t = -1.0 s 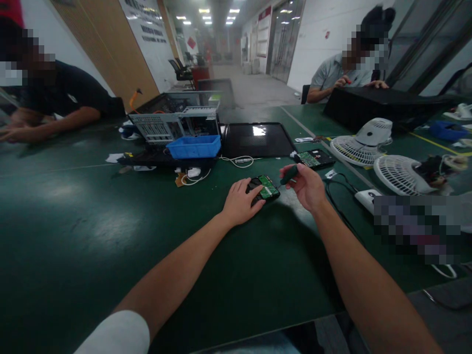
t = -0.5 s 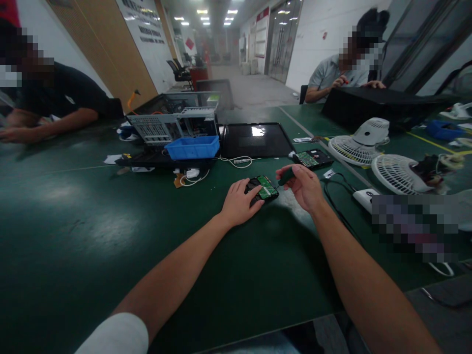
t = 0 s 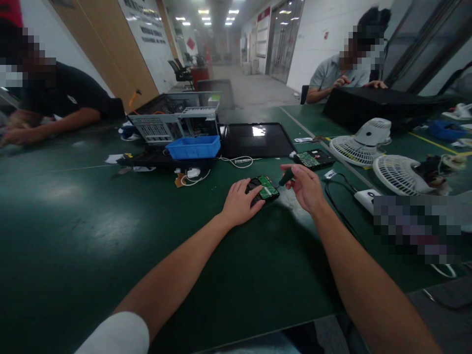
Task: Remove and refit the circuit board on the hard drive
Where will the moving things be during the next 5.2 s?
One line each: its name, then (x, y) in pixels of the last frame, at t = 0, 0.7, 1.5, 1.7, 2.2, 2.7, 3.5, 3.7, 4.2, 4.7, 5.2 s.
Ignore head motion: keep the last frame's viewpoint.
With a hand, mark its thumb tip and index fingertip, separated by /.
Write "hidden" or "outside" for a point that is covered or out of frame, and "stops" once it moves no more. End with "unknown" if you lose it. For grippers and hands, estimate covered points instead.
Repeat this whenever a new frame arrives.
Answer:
right hand: (291, 167)/(285, 167) (292, 166)/(287, 167) (292, 166)/(286, 169) (298, 163)/(286, 170) (292, 166)/(286, 170) (293, 166)/(287, 166) (295, 164)/(286, 166) (295, 165)/(286, 167) (300, 160)/(285, 169) stops

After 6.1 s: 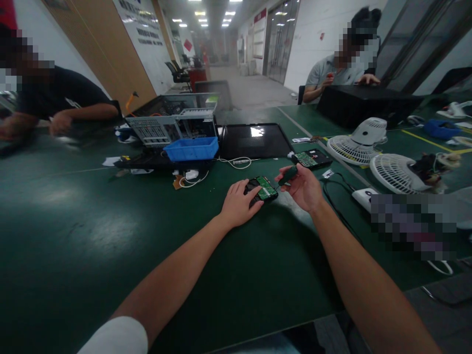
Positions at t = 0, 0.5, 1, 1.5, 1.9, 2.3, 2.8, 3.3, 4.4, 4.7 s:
right hand: (298, 162)/(283, 169) (294, 165)/(283, 169) (292, 166)/(283, 167) (291, 168)/(282, 172) (291, 167)/(283, 168) (295, 164)/(283, 169) (293, 166)/(285, 166) (296, 164)/(285, 168) stops

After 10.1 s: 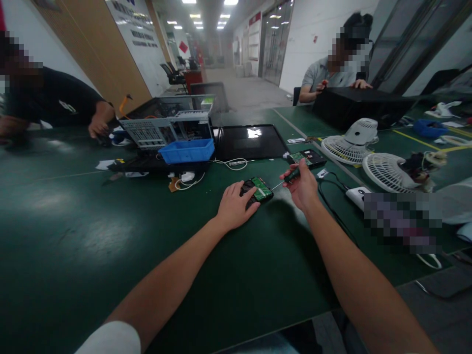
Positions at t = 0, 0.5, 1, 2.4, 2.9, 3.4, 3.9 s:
hard drive with green circuit board: (256, 192) (252, 202) (252, 202) (252, 202) (252, 202) (252, 221) (251, 226)
green-handled screwdriver: (291, 177) (299, 175) (299, 175) (284, 185) (281, 187) (272, 191) (269, 194)
left hand: (259, 204)/(255, 187) (221, 183)/(223, 182) (210, 190)/(210, 190) (233, 188)/(233, 190) (236, 191)/(236, 192) (245, 193)/(245, 196) (253, 202)/(253, 202)
right hand: (303, 157)/(293, 165) (286, 168)/(294, 166) (288, 166)/(294, 167) (276, 190)/(276, 187) (275, 194)/(268, 184) (269, 202)/(258, 190) (265, 205)/(254, 193)

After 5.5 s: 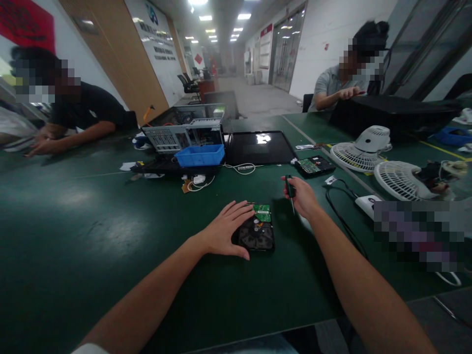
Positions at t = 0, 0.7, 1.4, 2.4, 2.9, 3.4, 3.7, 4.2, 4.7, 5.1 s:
hard drive with green circuit board: (257, 227) (261, 218) stops
green-handled screwdriver: (290, 191) (285, 179) (274, 184) (275, 183) (274, 184) (272, 182) stops
left hand: (248, 260)/(258, 211) (263, 243)/(258, 205) (262, 240)/(259, 205) stops
right hand: (287, 179)/(284, 179) (280, 178)/(292, 164) (269, 187)/(277, 169) (268, 187)/(277, 169) (267, 187)/(274, 169) (269, 186)/(279, 171) (269, 185)/(276, 172) stops

